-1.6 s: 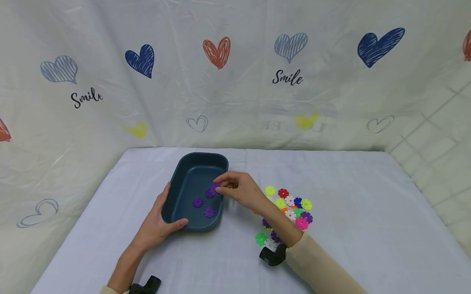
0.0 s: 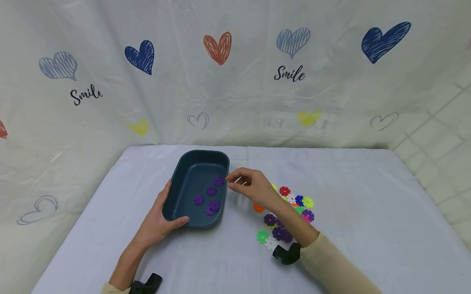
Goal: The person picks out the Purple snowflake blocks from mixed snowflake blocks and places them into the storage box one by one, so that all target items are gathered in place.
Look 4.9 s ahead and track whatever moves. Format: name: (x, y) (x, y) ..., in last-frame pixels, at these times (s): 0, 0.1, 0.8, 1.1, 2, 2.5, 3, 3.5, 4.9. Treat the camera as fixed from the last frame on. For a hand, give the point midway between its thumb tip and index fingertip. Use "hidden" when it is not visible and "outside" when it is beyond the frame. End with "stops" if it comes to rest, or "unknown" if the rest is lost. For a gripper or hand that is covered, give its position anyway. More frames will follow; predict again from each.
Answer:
right hand: (234, 183) (235, 184) (243, 192) (247, 193) (260, 199) (264, 206) (271, 211) (275, 214) (276, 222)

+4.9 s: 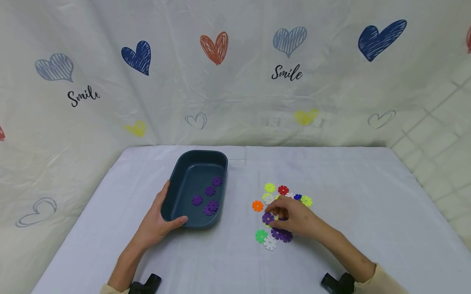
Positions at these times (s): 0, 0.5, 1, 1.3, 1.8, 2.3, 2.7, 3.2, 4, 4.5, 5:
purple snowflake block: (268, 218) (268, 218) (266, 217) (262, 215) (256, 209) (251, 205) (248, 199) (242, 196) (230, 195) (223, 195) (217, 195)
right hand: (275, 221) (275, 221) (273, 219) (270, 215) (264, 209) (258, 205) (255, 199) (250, 195) (238, 193) (232, 193) (226, 193)

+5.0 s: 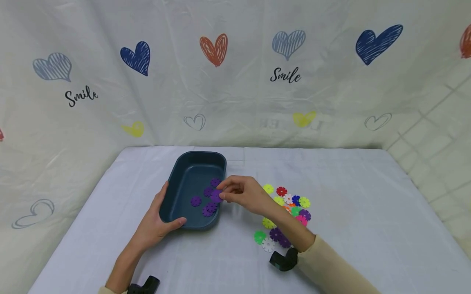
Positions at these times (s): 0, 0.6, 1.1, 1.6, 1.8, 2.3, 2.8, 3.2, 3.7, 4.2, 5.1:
purple snowflake block: (216, 196) (211, 195) (206, 196) (202, 198) (202, 198) (197, 202) (193, 221) stops
right hand: (225, 194) (219, 194) (215, 194) (210, 196) (209, 197) (205, 201) (208, 198) (215, 196) (225, 197) (231, 198) (244, 201)

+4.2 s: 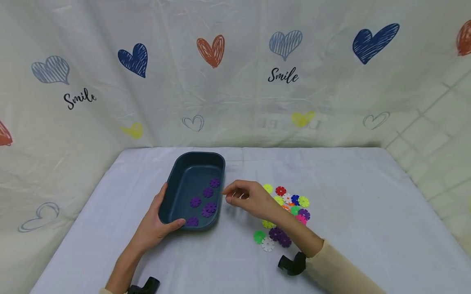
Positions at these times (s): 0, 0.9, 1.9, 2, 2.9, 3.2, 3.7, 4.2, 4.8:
right hand: (231, 198) (243, 201) (263, 207) (265, 209) (277, 216) (281, 217) (285, 221) (286, 225) (289, 229)

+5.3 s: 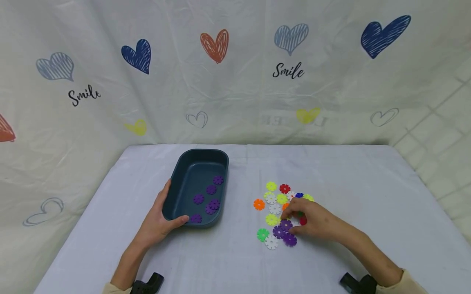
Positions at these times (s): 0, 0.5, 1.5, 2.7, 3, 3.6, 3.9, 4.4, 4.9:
purple snowflake block: (286, 225) (287, 222) (280, 208) (265, 199) (261, 196) (251, 194) (247, 193) (239, 188) (233, 185)
right hand: (292, 228) (291, 228) (284, 212) (270, 204) (265, 200) (254, 197) (249, 195) (244, 191) (235, 186)

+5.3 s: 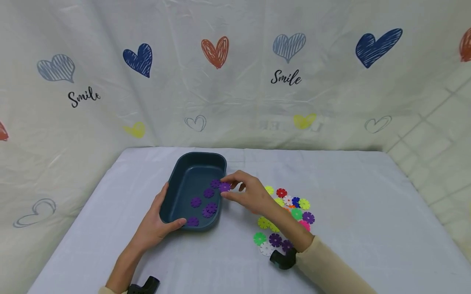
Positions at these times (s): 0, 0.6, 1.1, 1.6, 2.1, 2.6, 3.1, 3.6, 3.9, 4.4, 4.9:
purple snowflake block: (224, 187) (216, 186) (210, 185) (206, 185) (204, 182) (203, 182) (199, 181) (195, 177) (198, 190) stops
right hand: (227, 189) (218, 187) (212, 187) (208, 186) (207, 184) (205, 184) (201, 182) (197, 179) (198, 178) (206, 182) (212, 185)

